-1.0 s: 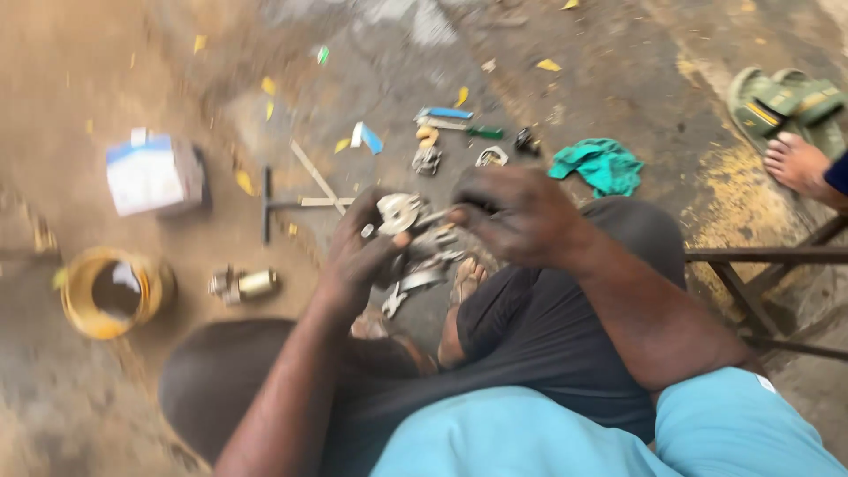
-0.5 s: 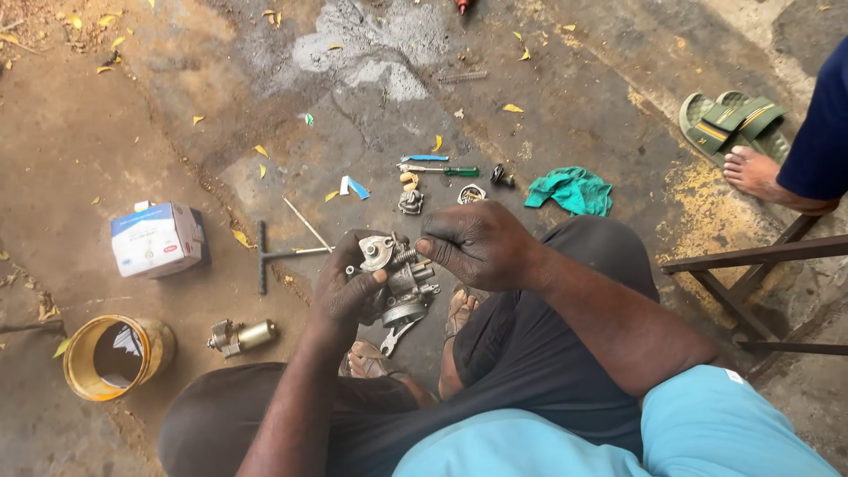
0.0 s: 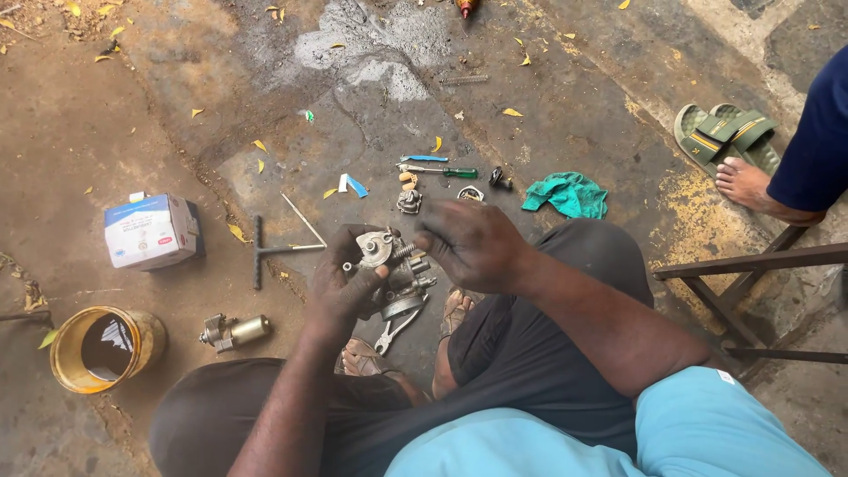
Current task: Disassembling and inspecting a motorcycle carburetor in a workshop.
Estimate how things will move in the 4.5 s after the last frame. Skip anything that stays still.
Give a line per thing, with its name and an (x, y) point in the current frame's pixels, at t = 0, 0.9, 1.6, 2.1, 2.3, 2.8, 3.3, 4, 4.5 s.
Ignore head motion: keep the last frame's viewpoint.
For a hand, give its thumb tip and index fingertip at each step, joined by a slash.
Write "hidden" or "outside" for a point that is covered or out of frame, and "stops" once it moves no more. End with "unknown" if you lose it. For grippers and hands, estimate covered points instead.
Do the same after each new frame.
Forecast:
silver metal carburetor: (394, 272) (391, 265) (401, 255) (389, 266) (381, 260) stops
adjustment screw with coil spring: (405, 249) (407, 243) (416, 231) (403, 244) (391, 230) (390, 230) (404, 224) stops
left hand: (384, 271)/(379, 236) (384, 265)/(373, 230) (399, 255)/(376, 222) (368, 235)/(372, 223) (346, 226)/(371, 222) (349, 224)/(375, 225) stops
right hand: (416, 238)/(429, 236) (415, 223)/(436, 241) (419, 223)/(431, 228) (401, 244)/(409, 237) (400, 234)/(406, 217) (392, 223)/(419, 220) (408, 206)/(431, 227) (401, 219)/(424, 222) (408, 205)/(426, 227)

